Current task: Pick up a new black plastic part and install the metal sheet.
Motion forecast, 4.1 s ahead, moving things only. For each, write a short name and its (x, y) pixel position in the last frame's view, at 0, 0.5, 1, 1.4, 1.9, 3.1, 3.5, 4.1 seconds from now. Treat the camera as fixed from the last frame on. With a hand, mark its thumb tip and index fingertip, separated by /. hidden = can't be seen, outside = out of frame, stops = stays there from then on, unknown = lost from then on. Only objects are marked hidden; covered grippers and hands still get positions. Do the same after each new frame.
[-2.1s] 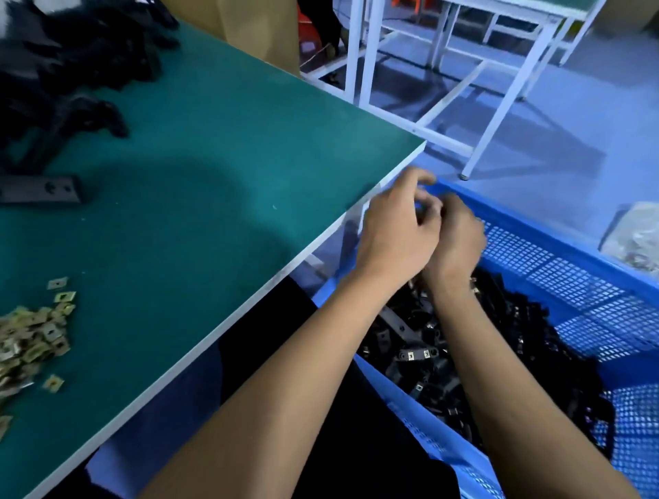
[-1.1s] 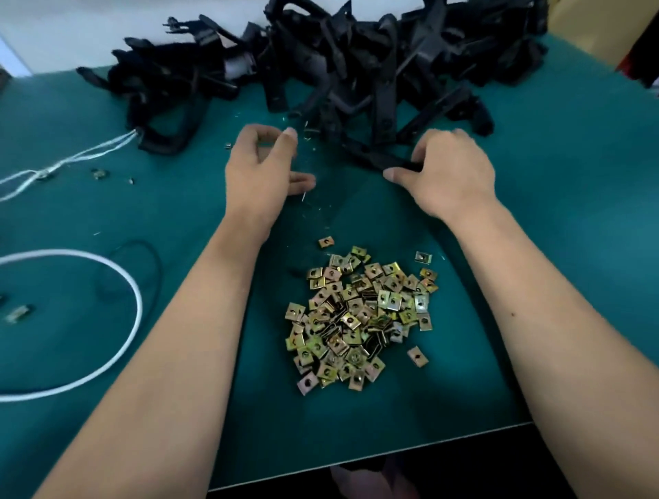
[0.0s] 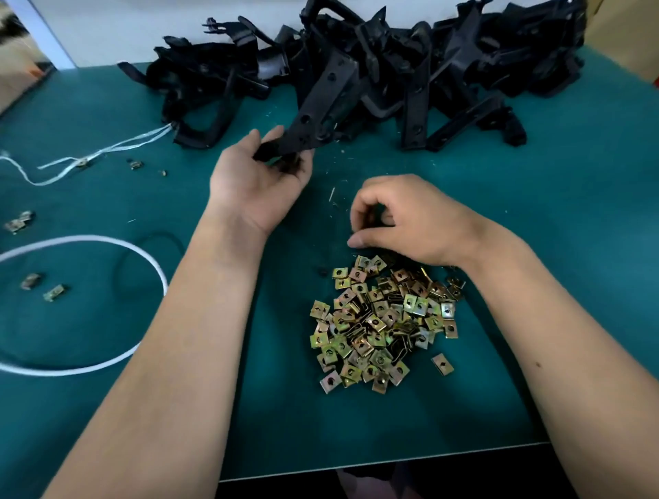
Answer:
black plastic bracket: (321, 108) (325, 83) (320, 86) (304, 113) (317, 130) (269, 145) (287, 143) (301, 149)
brass metal clip: (353, 238) (367, 180) (385, 145) (384, 153) (385, 146) (334, 174) (346, 183) (358, 190)
brass metal clip: hidden hidden hidden hidden hidden hidden (378, 204) (388, 157)
left hand: (261, 133)/(289, 129) (321, 128)/(328, 115) (341, 129)/(339, 139) (352, 140)/(362, 145) (375, 159)/(390, 149) (323, 137)/(313, 136) (339, 140)/(341, 140) (355, 147)/(357, 150)
right hand: (349, 245)/(356, 234) (370, 181)/(367, 178) (393, 147)/(387, 145) (392, 149)/(389, 145) (395, 146)/(388, 136) (375, 238)/(381, 228) (374, 210)/(383, 206) (391, 154)/(395, 156)

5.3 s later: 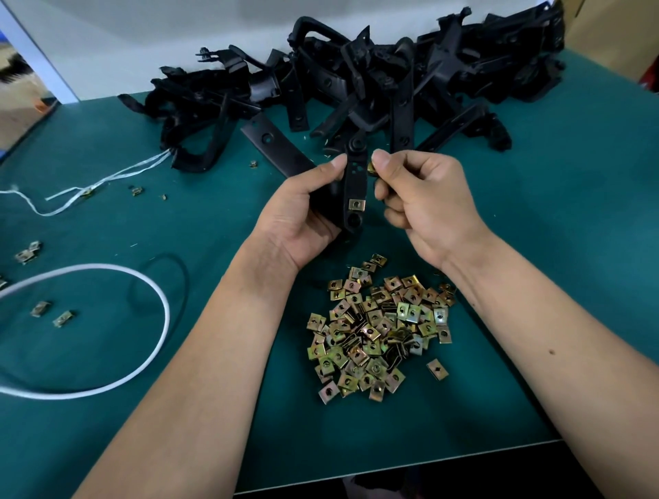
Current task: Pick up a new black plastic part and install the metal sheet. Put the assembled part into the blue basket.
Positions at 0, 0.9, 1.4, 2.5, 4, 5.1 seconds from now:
black plastic bracket: (304, 170) (308, 172) (304, 171) outside hidden hidden
black plastic bracket: hidden hidden hidden hidden (375, 106) (267, 175)
brass metal clip: hidden hidden hidden (428, 205) (428, 205) (372, 228)
left hand: (349, 165)/(355, 170) (355, 165)/(347, 168) (353, 170)/(328, 178) outside (411, 142)/(378, 121) (202, 138)/(218, 149)
right hand: (376, 157)/(381, 182) (374, 167)/(372, 182) (372, 172)/(372, 198) outside (405, 197)/(429, 169) (373, 233)/(377, 226)

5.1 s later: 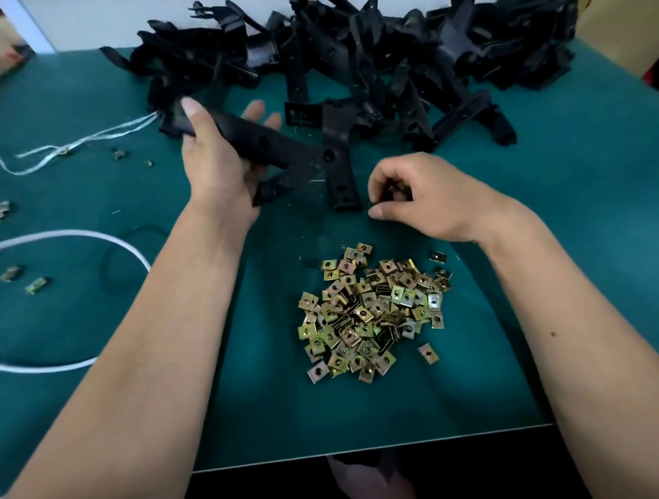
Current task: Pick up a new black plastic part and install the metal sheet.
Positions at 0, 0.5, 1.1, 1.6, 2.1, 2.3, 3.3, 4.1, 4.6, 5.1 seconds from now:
black plastic bracket: (263, 146) (304, 150) (291, 134) (264, 130) (253, 163) (248, 169) (242, 199) (320, 176) (323, 175) (328, 174)
brass metal clip: (371, 209) (351, 169) (324, 168) (343, 152) (330, 193) (351, 174) (363, 248) (334, 184) (332, 185) (339, 187)
left hand: (194, 99)/(211, 113) (265, 103)/(279, 122) (233, 104)/(272, 117) (260, 73)/(249, 83) (216, 68)/(226, 90) (176, 99)/(150, 115) (346, 150)/(327, 145) (290, 103)/(280, 152) (295, 105)/(284, 154) (305, 105)/(291, 160)
right hand: (371, 215)/(376, 207) (351, 175)/(347, 165) (330, 180)/(330, 175) (351, 163)/(350, 154) (341, 192)/(334, 193) (359, 174)/(353, 174) (364, 249)/(363, 239) (341, 192)/(340, 188) (340, 191)/(339, 184) (342, 192)/(352, 170)

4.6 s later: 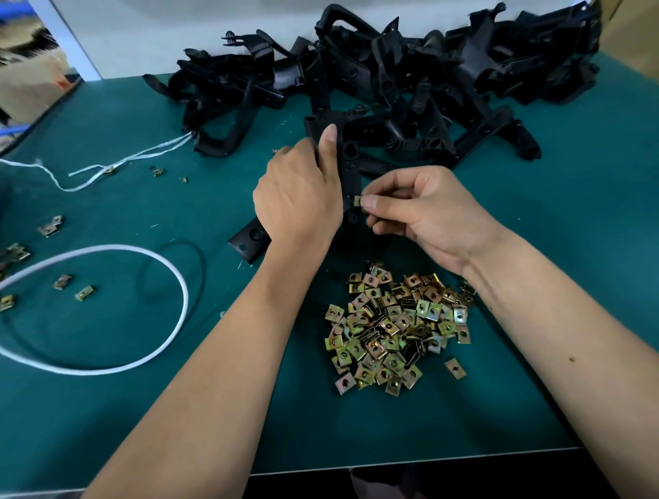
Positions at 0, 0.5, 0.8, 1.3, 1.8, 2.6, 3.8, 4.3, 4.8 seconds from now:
black plastic bracket: (348, 190) (353, 190) (363, 189) (317, 181) (344, 190) (345, 188) (347, 187) (351, 189) (356, 192)
brass metal clip: (357, 201) (364, 202) (362, 204) (321, 192) (346, 204) (347, 203) (350, 203) (354, 206) (358, 209)
left hand: (323, 126)/(311, 171) (332, 126)/(317, 177) (350, 127)/(330, 175) (290, 122)/(279, 168) (323, 131)/(308, 179) (322, 129)/(310, 180) (322, 128)/(312, 182) (328, 131)/(317, 184) (334, 132)/(322, 185)
right hand: (365, 206)/(364, 200) (367, 207)/(376, 186) (365, 207)/(381, 180) (342, 286)/(345, 267) (371, 185)/(369, 188) (373, 194)/(371, 184) (377, 182)/(384, 185) (381, 180)/(376, 171) (382, 174)/(376, 185)

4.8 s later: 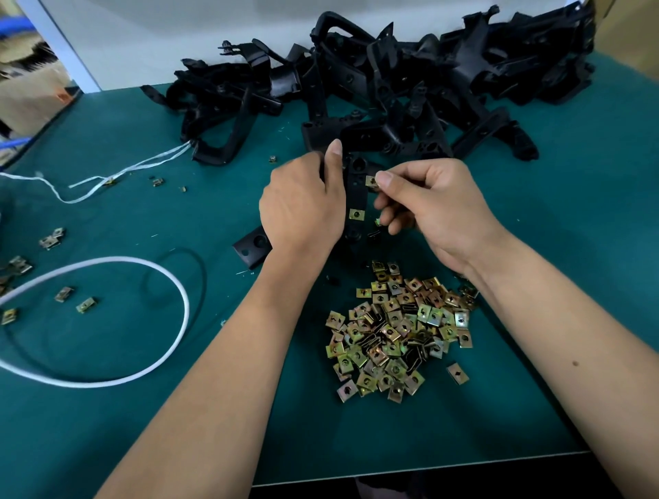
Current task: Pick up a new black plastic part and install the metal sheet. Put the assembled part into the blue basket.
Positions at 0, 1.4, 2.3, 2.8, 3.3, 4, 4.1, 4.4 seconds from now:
black plastic bracket: (354, 198) outside outside outside hidden hidden hidden hidden
black plastic bracket: (358, 162) (358, 162) (358, 162) (358, 162) (358, 162) (350, 163) (348, 163) (307, 142)
brass metal clip: (372, 182) outside hidden hidden hidden hidden hidden hidden
left hand: (331, 139)/(320, 192) (650, 102)/(615, 103) outside outside (438, 153)/(461, 145) (339, 150)/(299, 131) (342, 152)/(312, 135) (279, 123)/(281, 126)
right hand: (379, 180)/(373, 190) outside outside outside (478, 190)/(492, 194) (381, 229)/(376, 217) (381, 230)/(378, 221) (388, 212)/(385, 207)

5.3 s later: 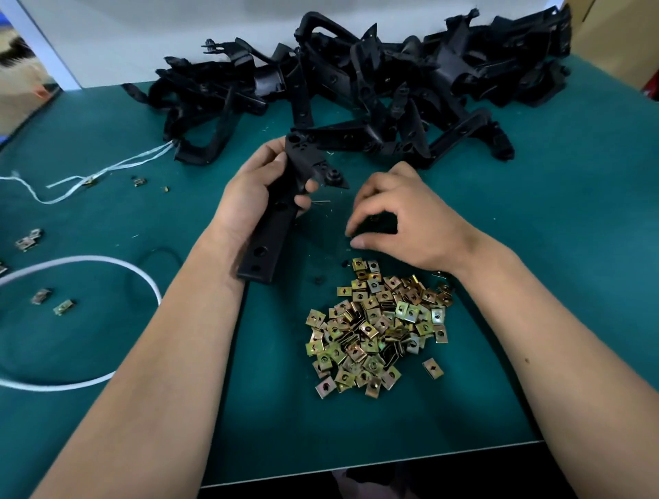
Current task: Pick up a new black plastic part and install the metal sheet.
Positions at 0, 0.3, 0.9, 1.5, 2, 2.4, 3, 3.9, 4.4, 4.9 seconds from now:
black plastic bracket: (281, 206) (288, 211) (310, 228) (311, 229) (314, 230) (317, 232) (321, 234) (287, 216) (306, 231) (309, 232)
brass metal clip: (351, 239) (367, 185) (378, 181) (377, 183) (377, 179) (373, 181) (377, 190) (309, 152) (340, 165) (341, 166)
brass metal clip: hidden hidden hidden hidden hidden hidden hidden (369, 264) (371, 187) (369, 190)
left hand: (286, 159)/(300, 150) (302, 161)/(322, 145) (334, 178)/(353, 174) (343, 180)/(354, 181) (347, 180)/(353, 187) (351, 183)/(358, 188) (357, 187)/(369, 189) (326, 179)/(311, 166) (358, 209)/(346, 178) (362, 209)/(346, 180)
right hand: (348, 244)/(345, 232) (372, 191)/(365, 181) (383, 178)/(378, 178) (384, 189)/(376, 177) (384, 181)/(377, 173) (378, 186)/(375, 178) (380, 191)/(380, 168) (368, 269)/(372, 259) (372, 184)/(378, 172) (370, 186)/(375, 186)

